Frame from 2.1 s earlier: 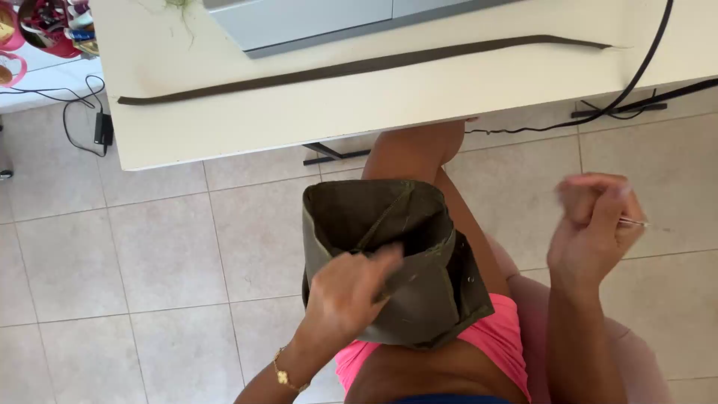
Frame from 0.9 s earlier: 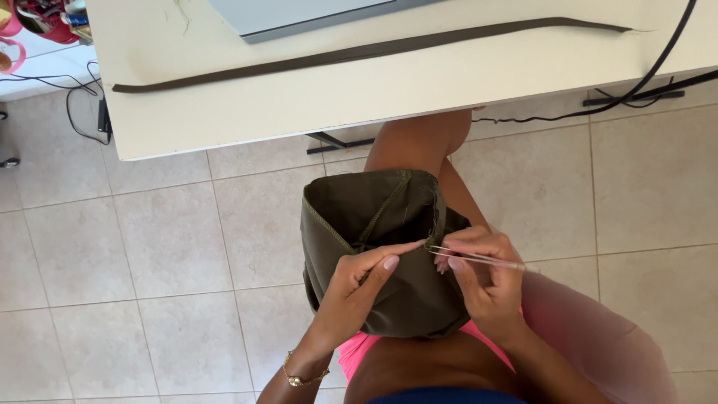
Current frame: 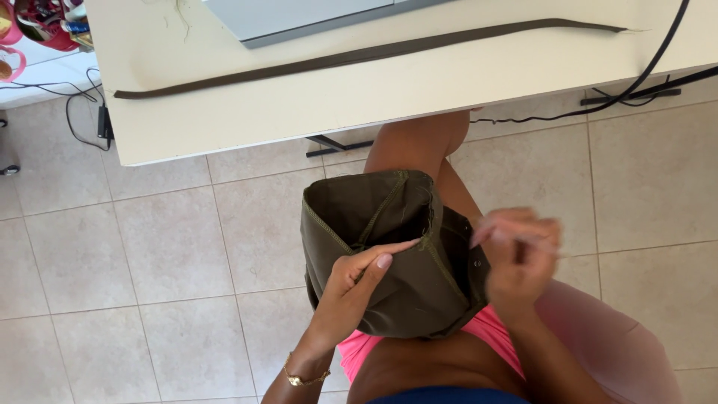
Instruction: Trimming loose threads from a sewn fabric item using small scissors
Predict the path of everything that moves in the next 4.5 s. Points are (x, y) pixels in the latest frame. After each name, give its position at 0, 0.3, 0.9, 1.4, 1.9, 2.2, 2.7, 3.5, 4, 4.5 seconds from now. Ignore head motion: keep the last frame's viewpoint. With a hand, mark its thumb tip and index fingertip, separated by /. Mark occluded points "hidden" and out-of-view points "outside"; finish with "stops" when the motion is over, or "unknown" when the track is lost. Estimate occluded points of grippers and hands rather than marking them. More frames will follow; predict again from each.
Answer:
pink figure-shaped tweezers: (525, 241) (498, 245) (467, 267) (469, 266) (463, 277) (465, 278) (488, 269) (470, 264) (502, 258) (472, 283)
left hand: (388, 254)/(417, 240) (381, 247)/(411, 244) (407, 270)/(411, 252) (407, 270)/(411, 250) (412, 270)/(412, 254) stops
right hand: (500, 227)/(495, 230) (474, 250)/(469, 247) (434, 261)/(437, 256) (434, 259)/(437, 256) (431, 266)/(434, 261) (433, 261)/(433, 261) (457, 253)/(458, 252) (439, 257)/(438, 255) (480, 248)/(476, 247) (441, 264)/(441, 260)

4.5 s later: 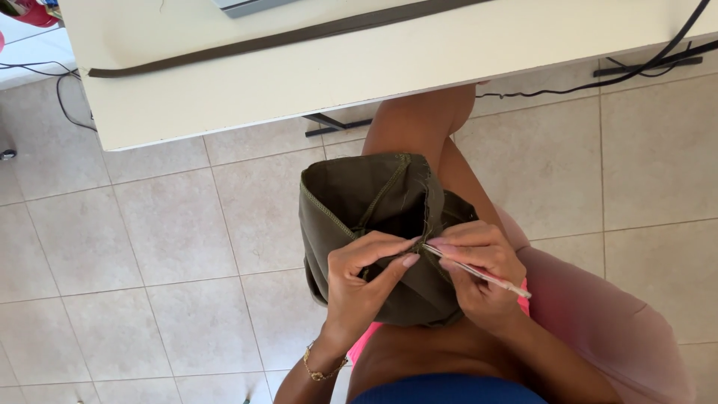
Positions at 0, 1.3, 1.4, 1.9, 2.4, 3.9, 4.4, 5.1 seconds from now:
pink figure-shaped tweezers: (477, 272) (493, 271) (484, 274) (486, 278) (505, 273) (487, 264) (488, 265) (481, 252)
left hand: (416, 255)/(418, 241) (417, 256)/(423, 242) (417, 256)/(423, 242) (418, 256)/(426, 239) (414, 256)/(422, 242) (409, 251)/(420, 246) (423, 261)/(425, 244) (405, 250)/(427, 222)
right hand: (444, 251)/(444, 247) (458, 253)/(458, 250) (449, 262)/(453, 256) (446, 267)/(450, 261) (468, 246)/(463, 252) (454, 254)/(457, 246) (436, 243)/(439, 227) (434, 225)/(432, 222)

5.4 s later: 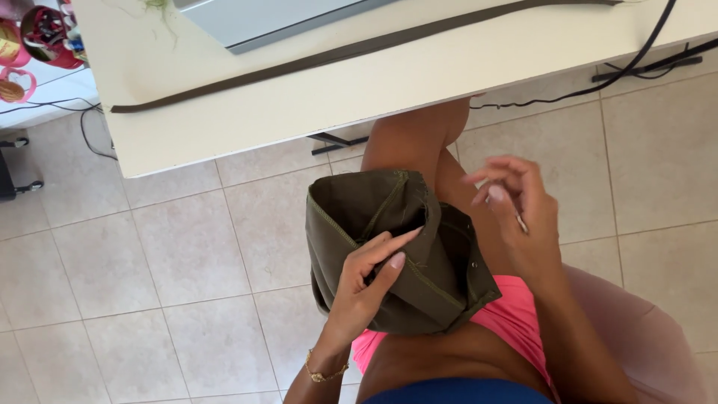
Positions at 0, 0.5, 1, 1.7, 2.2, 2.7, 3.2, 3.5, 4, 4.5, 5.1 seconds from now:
pink figure-shaped tweezers: (514, 213) (480, 237) (471, 227) (496, 213) (475, 224) (478, 216) (481, 208) (477, 212) (489, 204) (486, 229) (501, 239)
left hand: (401, 253)/(419, 226) (417, 260)/(421, 224) (418, 259)/(419, 224) (410, 258)/(413, 220) (403, 269)/(421, 225) (403, 271)/(419, 220) (405, 270)/(422, 217) (405, 272)/(421, 218) (406, 271)/(425, 216) (404, 271)/(422, 221) (415, 267)/(403, 284)
right hand: (494, 185)/(489, 166) (447, 244)/(460, 233) (454, 236)/(450, 228) (474, 216)/(475, 213) (452, 225)/(449, 227) (451, 217)/(452, 215) (455, 211)/(454, 210) (452, 216)/(449, 213) (466, 207)/(466, 207) (456, 234)/(455, 237) (471, 242)/(468, 248)

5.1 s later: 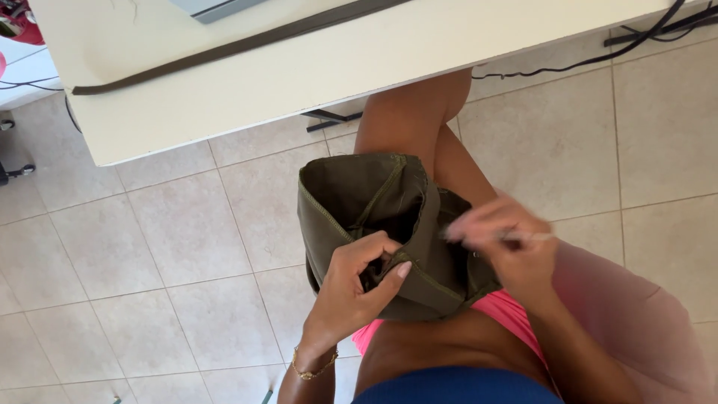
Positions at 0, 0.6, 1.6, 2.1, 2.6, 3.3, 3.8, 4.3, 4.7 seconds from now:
olive green sewn fabric item: (390, 238) (390, 238) (392, 252) (374, 258) (357, 258) (359, 244) stops
pink figure-shaped tweezers: (503, 236) (521, 233) outside outside stops
small metal scissors: hidden hidden outside outside outside (452, 297) (441, 289) stops
left hand: (409, 261)/(397, 278) (405, 261)/(418, 251) (403, 220)/(407, 221) (416, 267)/(409, 250) (398, 264)/(406, 247) (408, 256)/(413, 242) (411, 259)/(415, 244) (404, 258)/(408, 244) (408, 259)/(415, 241)
right hand: (470, 232)/(467, 238) (490, 218)/(495, 219) outside unknown

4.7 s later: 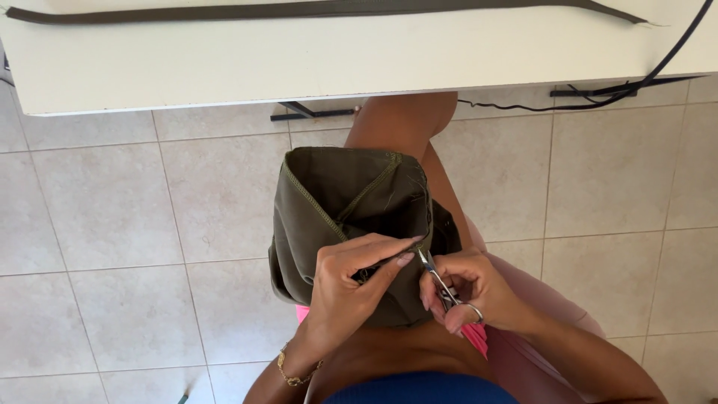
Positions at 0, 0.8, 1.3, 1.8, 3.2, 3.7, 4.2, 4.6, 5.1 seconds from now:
olive green sewn fabric item: (362, 237) (365, 239) (366, 239) (365, 239) (387, 254) (397, 251) (395, 246) stops
pink figure-shaped tweezers: outside outside outside outside outside outside outside (503, 235) (517, 240)
small metal scissors: (444, 290) (442, 286) (451, 276) (444, 291) outside hidden hidden hidden hidden
left hand: (408, 255)/(419, 238) (412, 258)/(422, 243) (414, 259)/(422, 246) (412, 257)/(419, 242) (429, 249)/(434, 240) (402, 239)/(406, 224) (242, 199)/(197, 172) (442, 248)/(438, 232) (433, 246)/(437, 236)
right hand: (446, 328)/(430, 305) (420, 326)/(426, 296) (433, 309)/(439, 287) (432, 334)/(429, 306) outside unknown

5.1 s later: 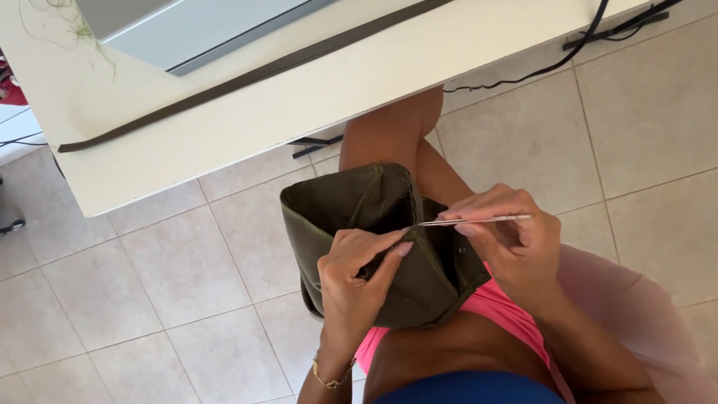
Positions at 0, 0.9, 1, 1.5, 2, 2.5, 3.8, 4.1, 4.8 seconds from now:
olive green sewn fabric item: (379, 247) (379, 246) (378, 246) (380, 245) (381, 247) (377, 249) (374, 270) (369, 269) (368, 263)
pink figure-shaped tweezers: (476, 221) (470, 234) (475, 233) (477, 227) (496, 218) (449, 231) (342, 70) stops
left hand: (406, 245)/(406, 234) (403, 249)/(406, 234) (402, 249)/(406, 236) (400, 249)/(405, 234) (404, 247)/(409, 233) (392, 248)/(401, 236) (402, 239)/(398, 227) (383, 228)/(393, 222) (390, 235)/(390, 232)
right hand: (461, 223)/(469, 215) (456, 236)/(460, 229) (463, 233)/(467, 227) (466, 228)/(475, 221) (479, 209)/(487, 209) (431, 232)/(412, 217) unknown

